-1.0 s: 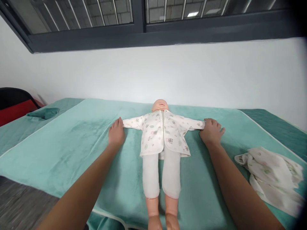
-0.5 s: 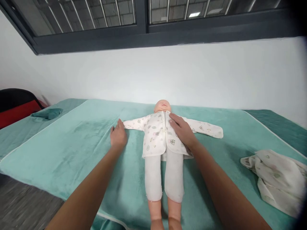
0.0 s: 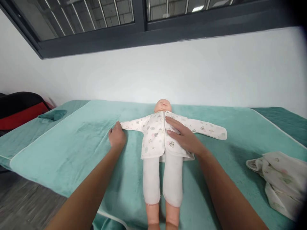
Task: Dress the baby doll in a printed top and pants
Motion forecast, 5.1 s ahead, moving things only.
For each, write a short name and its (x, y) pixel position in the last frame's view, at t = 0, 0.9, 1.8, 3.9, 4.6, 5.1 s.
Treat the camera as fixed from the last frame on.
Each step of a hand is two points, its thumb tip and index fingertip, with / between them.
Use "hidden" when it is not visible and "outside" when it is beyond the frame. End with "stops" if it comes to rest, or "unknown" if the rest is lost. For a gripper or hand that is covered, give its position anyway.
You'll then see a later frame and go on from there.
baby doll: (163, 148) (163, 148) (168, 133) (161, 160) stops
white printed baby top: (164, 134) (164, 132) (168, 120) (164, 142) stops
white printed baby pants: (283, 182) (283, 182) (283, 182) (171, 199) (135, 191) (117, 195)
left hand: (118, 130)/(120, 123) (143, 133)/(146, 134) (152, 124)/(153, 122) outside/(149, 190) (137, 162)/(142, 147) (140, 190)/(149, 177)
right hand: (168, 131)/(165, 119) (180, 129)/(184, 140) (183, 128)/(183, 127) unknown

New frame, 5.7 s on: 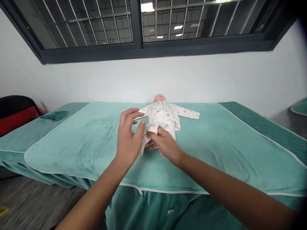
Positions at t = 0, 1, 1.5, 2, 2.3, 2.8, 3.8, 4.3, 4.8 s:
white printed baby pants: (150, 135) (160, 133) (154, 134) (150, 140) (153, 136) (156, 140) (150, 136) (156, 138) (167, 154)
left hand: (146, 122)/(146, 117) (163, 114)/(161, 119) (160, 115)/(157, 117) (146, 103)/(156, 108) (157, 116)/(160, 111) (163, 126)/(165, 122) (150, 116)/(157, 115) (155, 112)/(157, 122) (175, 141)/(170, 145)
right hand: (147, 132)/(145, 137) (159, 99)/(166, 104) (151, 97)/(150, 106) (151, 110)/(150, 111) (156, 110)/(154, 113) (160, 110)/(156, 112) (157, 112)/(151, 119) unknown

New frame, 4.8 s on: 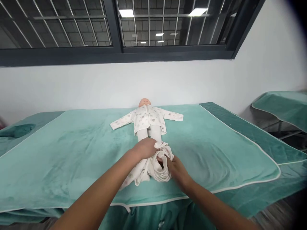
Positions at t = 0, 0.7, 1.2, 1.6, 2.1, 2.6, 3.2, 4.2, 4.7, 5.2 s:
white printed baby pants: (153, 164) (149, 148) (151, 141) (150, 135) (147, 134) (144, 140) (145, 137) (149, 143) (144, 146) (145, 154)
left hand: (161, 149)/(156, 153) (164, 131)/(164, 129) (155, 124)/(150, 127) (153, 117)/(150, 121) (146, 119)/(143, 124) (143, 119)/(141, 125) (147, 125)/(147, 124) (143, 131)/(146, 135) (140, 131)/(142, 131) (140, 142)/(142, 142)
right hand: (162, 154)/(156, 154) (166, 134)/(164, 132) (162, 132)/(160, 126) (151, 122)/(149, 124) (156, 120)/(151, 120) (144, 131)/(142, 129) (148, 136)/(141, 130) (150, 132)/(145, 131) (149, 141)/(140, 135) (142, 141)/(143, 141)

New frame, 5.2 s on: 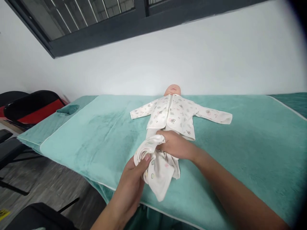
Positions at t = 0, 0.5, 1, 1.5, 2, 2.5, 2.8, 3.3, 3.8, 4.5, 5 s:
white printed baby top: (170, 114) (170, 114) (170, 114) (170, 114) (170, 114) (174, 109) (174, 110) (174, 108) (171, 113) (170, 113) (167, 111)
white printed baby pants: (157, 166) (152, 177) (156, 169) (155, 157) (154, 154) (165, 154) stops
left hand: (152, 154)/(157, 148) (136, 175)/(134, 168) (144, 166)/(145, 172) (142, 135)/(139, 141) (144, 124)/(144, 132) (155, 137)/(153, 122) (156, 132)/(158, 119) (150, 119)/(152, 119) (140, 121)/(137, 120) (147, 103)/(146, 106) (138, 103)/(138, 104)
right hand: (156, 146)/(158, 147) (158, 152)/(161, 153) (159, 148)/(164, 150) (157, 149)/(156, 148) (153, 137)/(151, 137) (166, 121)/(173, 121) (170, 128)/(175, 124) (182, 116)/(183, 121) (220, 105)/(208, 111) (185, 115)/(182, 106) (184, 115)/(182, 107)

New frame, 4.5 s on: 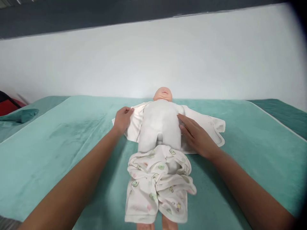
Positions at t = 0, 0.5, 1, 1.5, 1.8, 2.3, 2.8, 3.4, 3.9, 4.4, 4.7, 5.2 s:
white printed baby top: (163, 125) (162, 124) (160, 122) (161, 124) (160, 116) stops
white printed baby pants: (159, 182) (159, 182) (159, 182) (159, 182) (159, 182) (160, 184) (161, 191) (164, 172) (165, 168) stops
left hand: (134, 110)/(133, 113) (123, 110)/(123, 112) (131, 115)/(133, 110) (137, 114)/(136, 109) (135, 117)/(137, 117) (152, 155)/(153, 159) (142, 171)/(142, 175) (137, 137)/(134, 143) (139, 132)/(136, 138) (140, 133)/(138, 132) (139, 135)/(139, 133) (153, 140)/(156, 137)
right hand: (182, 127)/(176, 116) (181, 128)/(176, 117) (180, 127)/(176, 117) (180, 127)/(176, 117) (176, 134)/(181, 136) (177, 169)/(178, 169) (188, 176)/(183, 173) (186, 144)/(191, 146) (183, 134)/(190, 137) (184, 131)/(189, 133) (182, 130)/(183, 128) (182, 131)/(182, 128)

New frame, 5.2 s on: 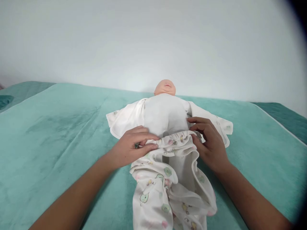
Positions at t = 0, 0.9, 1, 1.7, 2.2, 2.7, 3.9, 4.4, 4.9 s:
baby doll: (167, 135) (167, 135) (167, 135) (167, 135) (167, 135) (168, 133) (170, 129) stops
white printed baby pants: (170, 178) (169, 175) (168, 177) (169, 176) (169, 180) (171, 172) (173, 166) stops
left hand: (157, 145)/(160, 141) (152, 119)/(152, 121) (153, 116)/(153, 119) (156, 128)/(148, 132) (143, 143)/(141, 141) (145, 139)/(142, 134) (152, 123)/(146, 125) (151, 121)/(145, 123) (158, 121)/(158, 119)
right hand: (191, 134)/(191, 131) (189, 128)/(185, 123) (190, 127)/(187, 127) (189, 120)/(188, 124) (191, 145)/(189, 142) (187, 140)/(189, 134) (196, 121)/(202, 126) (195, 121)/(204, 124) (193, 118)/(194, 127)

